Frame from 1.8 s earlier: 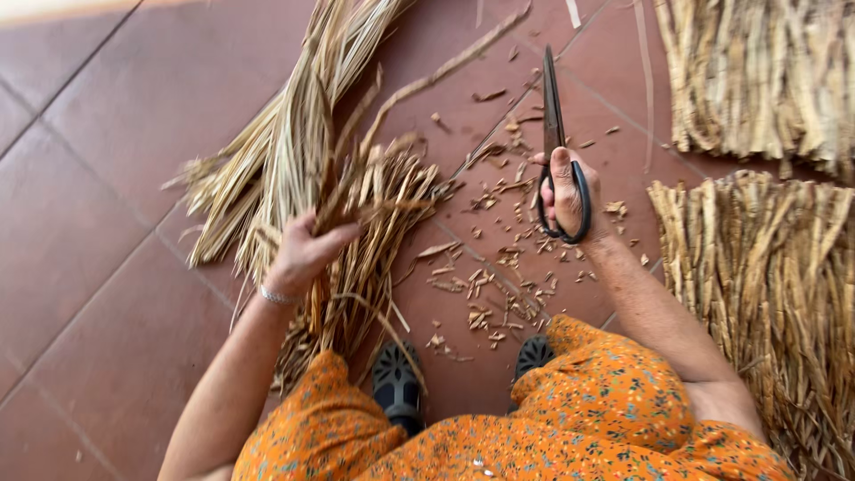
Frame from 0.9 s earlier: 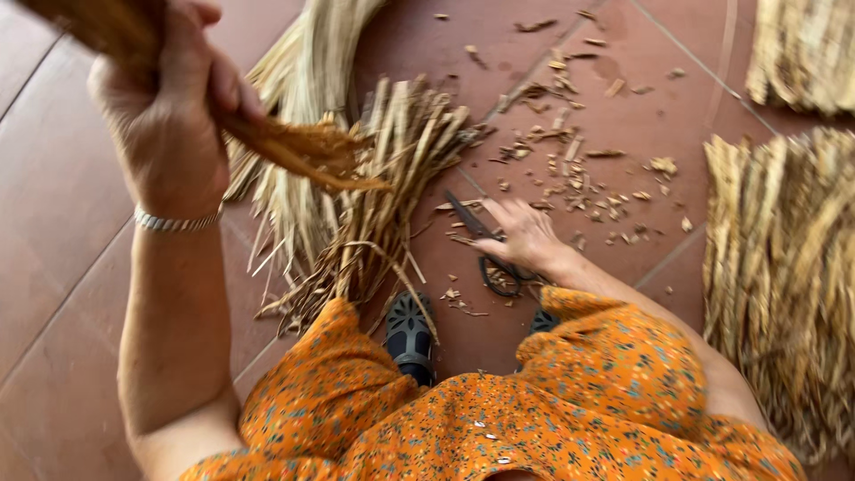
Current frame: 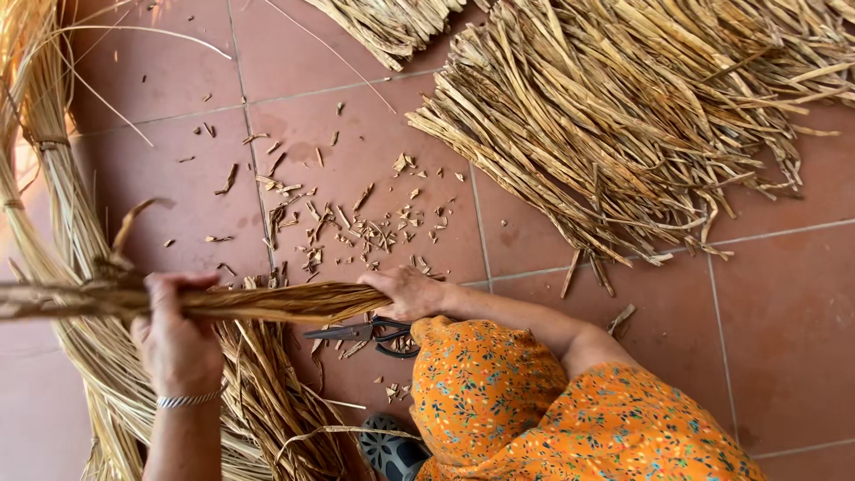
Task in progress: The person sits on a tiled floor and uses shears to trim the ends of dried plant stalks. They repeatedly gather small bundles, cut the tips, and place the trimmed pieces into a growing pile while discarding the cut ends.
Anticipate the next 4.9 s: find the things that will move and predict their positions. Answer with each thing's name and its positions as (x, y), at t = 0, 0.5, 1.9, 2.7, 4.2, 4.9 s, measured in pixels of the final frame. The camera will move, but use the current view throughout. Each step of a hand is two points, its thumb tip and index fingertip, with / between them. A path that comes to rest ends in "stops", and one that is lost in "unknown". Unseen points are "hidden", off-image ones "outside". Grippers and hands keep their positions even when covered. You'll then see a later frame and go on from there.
small bunch of dried brown stalks: (207, 302) (245, 163) (311, 45) (278, 66) stops
tied bundle of long pale strips: (64, 227) (64, 227) (64, 227) (64, 227) (59, 396) outside
left hand: (149, 281)/(175, 289) (248, 128)/(247, 131) (322, 339)/(322, 328) (172, 444)/(171, 440) (113, 391)/(85, 403) outside
right hand: (376, 307)/(361, 285) (400, 247)/(391, 219) (364, 115)/(357, 86) (324, 271)/(312, 257) (279, 419)/(259, 394) (295, 381)/(262, 369)

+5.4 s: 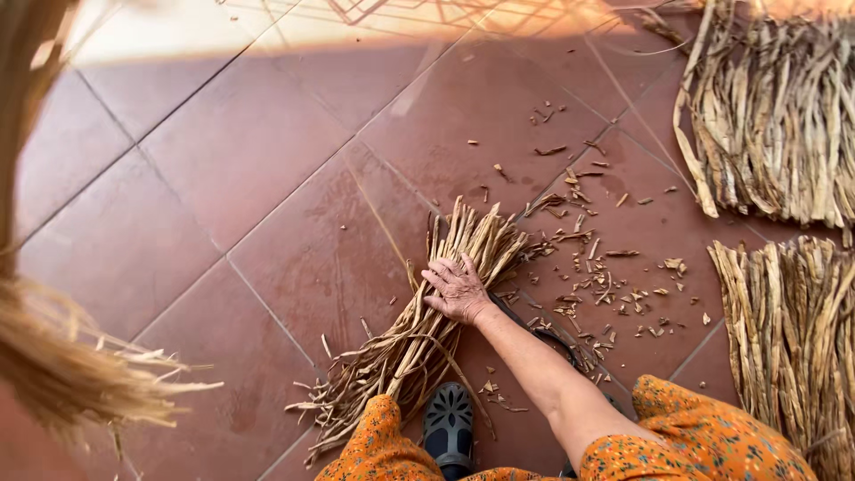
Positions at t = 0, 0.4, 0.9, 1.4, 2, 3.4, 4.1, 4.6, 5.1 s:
tied bundle of long pale strips: (150, 178) (170, 200) (187, 218) (157, 232) (171, 311) stops
large bundle of dried brown stalks: (427, 314) (427, 314) (427, 314) (427, 314) (427, 314) (393, 297) (342, 327) (344, 322) (330, 327)
right hand: (427, 301)/(427, 272) (432, 298)/(431, 270) (435, 294)/(431, 266) (436, 296)/(433, 269) (450, 257)/(446, 250) (421, 323)/(422, 308) (427, 342)/(432, 343) (419, 348)/(423, 343) (401, 310)/(399, 302)

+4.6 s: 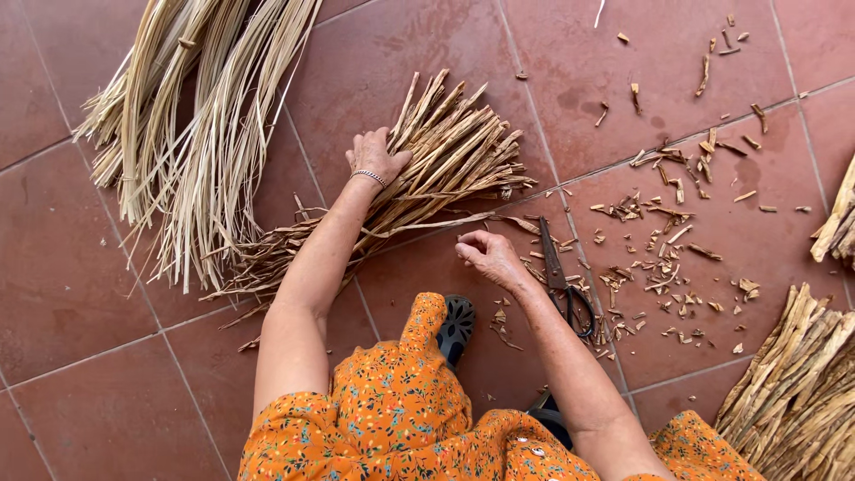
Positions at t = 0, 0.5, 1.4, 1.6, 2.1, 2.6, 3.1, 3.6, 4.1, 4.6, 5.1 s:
small bunch of dried brown stalks: hidden (438, 153) (475, 202) (475, 201) (473, 203) (470, 207) (470, 207) (459, 217) (452, 212) (485, 220) (658, 264)
left hand: (407, 156)/(389, 138) (424, 183)/(424, 183) (450, 209)/(450, 195) (450, 209)/(452, 197) (454, 226)/(452, 213) (456, 206)/(459, 197) (457, 215)/(454, 212) (469, 226)/(475, 224) (461, 224)/(467, 222) (458, 254)/(455, 249) (371, 256)/(375, 244)
right hand: (459, 249)/(460, 244) (470, 208)/(465, 196) (523, 187)/(509, 168) (524, 189)/(507, 170) (510, 185)/(502, 175) (501, 188)/(491, 184) (502, 185)/(494, 175) (501, 179)/(493, 157) (539, 159)/(496, 140) (544, 177)/(517, 193) (786, 170)/(765, 193)

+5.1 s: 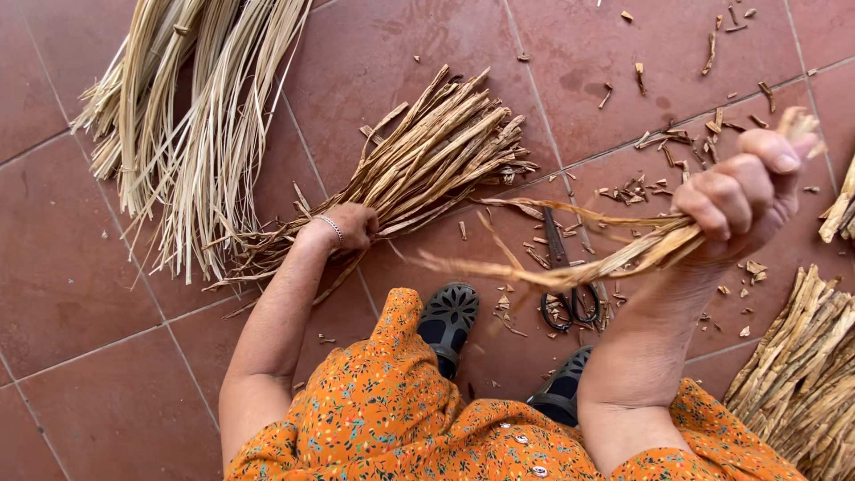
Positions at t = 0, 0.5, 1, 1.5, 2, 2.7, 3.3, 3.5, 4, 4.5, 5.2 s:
small bunch of dried brown stalks: (661, 247) (496, 239) (479, 218) (480, 212) (587, 223) (598, 242) (485, 224) (493, 216) (495, 217) (658, 211) (489, 214)
left hand: (370, 240)/(373, 228) (420, 166)/(410, 153) (432, 189)/(440, 185) (443, 208)/(447, 195) (396, 243)/(396, 226) (444, 186)/(437, 155) (437, 180)/(438, 178) (443, 199)/(445, 191) (446, 200)/(448, 175) (403, 164)/(407, 163) (449, 184)/(452, 185)
right hand: (802, 146)/(778, 172) (522, 165)/(512, 164) (505, 160)/(498, 150) (492, 167)/(492, 156) (697, 142)/(677, 154) (682, 156)/(652, 164) (504, 162)/(500, 150) (517, 153)/(516, 145) (531, 153)/(527, 157) (794, 155)/(768, 164) (490, 160)/(501, 144)

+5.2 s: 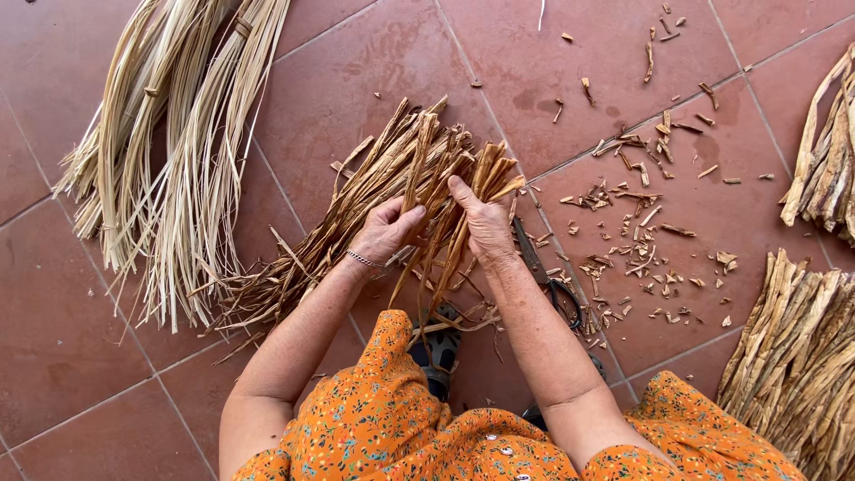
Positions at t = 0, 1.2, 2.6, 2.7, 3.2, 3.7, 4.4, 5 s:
black-handled shears: (541, 277) (541, 277) (552, 267) (547, 267) (558, 265) (660, 222) (661, 195) (509, 182)
small bunch of dried brown stalks: (461, 234) (647, 181) outside outside outside outside outside outside
left hand: (420, 209)/(425, 210) (359, 270)/(368, 250) outside outside outside outside outside outside
right hand: (455, 183)/(464, 167) (758, 116)/(748, 104) (547, 288)/(560, 269) (549, 302)/(559, 278) (558, 289)/(569, 255) (656, 245)/(604, 198) (670, 204)/(595, 169) (484, 206)/(513, 161)

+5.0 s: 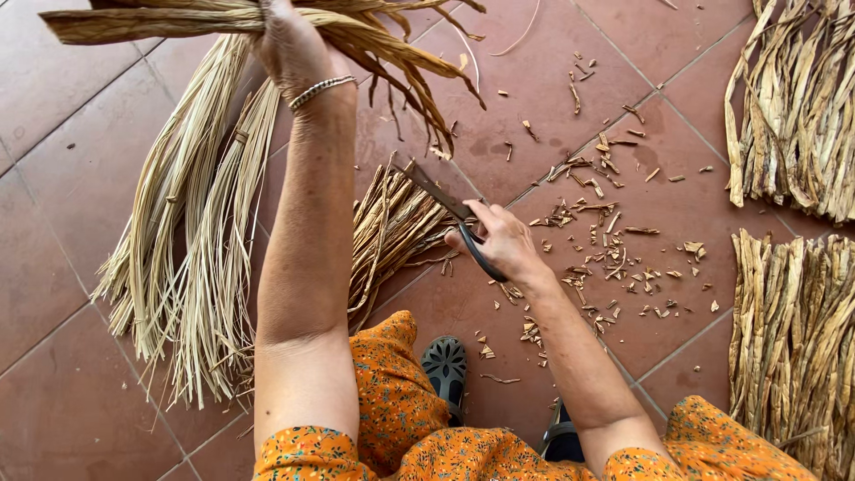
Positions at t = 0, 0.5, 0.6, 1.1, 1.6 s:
black-handled shears: (461, 214) (442, 182) (439, 185) (425, 156) (428, 192)
small bunch of dried brown stalks: (287, 24) (317, 22) (314, 17) (330, 14) (352, 19)
right hand: (449, 241)/(470, 202) (437, 198)/(464, 187) (441, 193)/(462, 193) (430, 159)/(456, 168) (436, 208)/(468, 181)

